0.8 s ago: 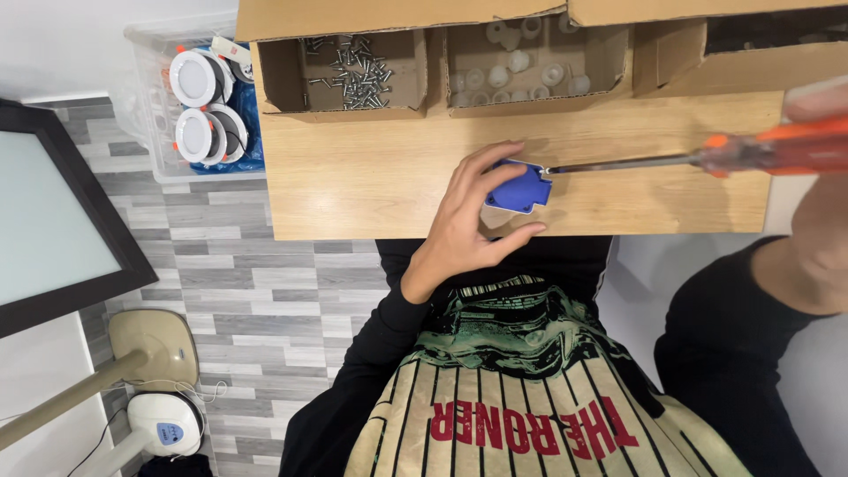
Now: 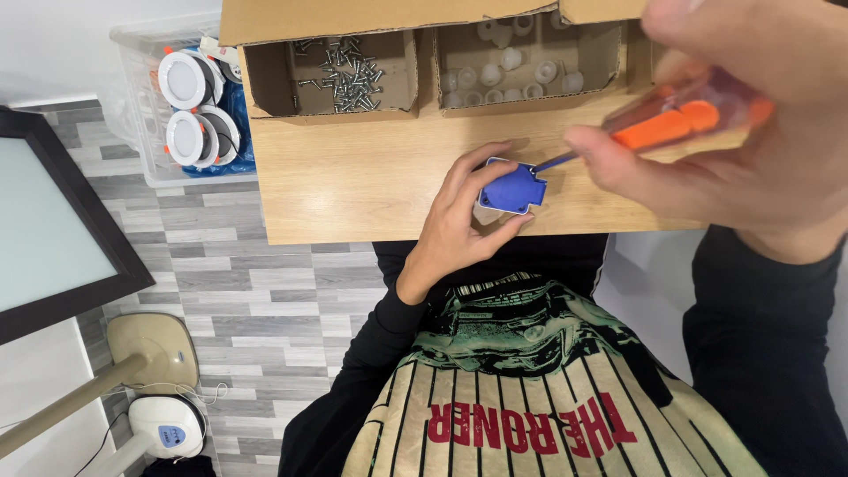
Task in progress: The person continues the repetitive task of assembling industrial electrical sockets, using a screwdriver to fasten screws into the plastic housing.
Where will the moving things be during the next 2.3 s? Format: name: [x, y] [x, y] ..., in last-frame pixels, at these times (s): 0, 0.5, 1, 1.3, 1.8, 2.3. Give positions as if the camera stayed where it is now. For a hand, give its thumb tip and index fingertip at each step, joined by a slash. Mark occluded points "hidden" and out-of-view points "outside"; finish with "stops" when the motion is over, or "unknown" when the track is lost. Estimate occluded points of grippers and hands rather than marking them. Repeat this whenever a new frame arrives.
orange-handled screwdriver: [649, 129] [626, 160] [619, 147] [625, 191] [613, 159] [605, 153]
right hand: [567, 142]/[656, 30] [612, 153]/[561, 131] [551, 198]/[590, 73] [588, 159]/[554, 166] [533, 207]/[610, 92] [607, 191]/[567, 140]

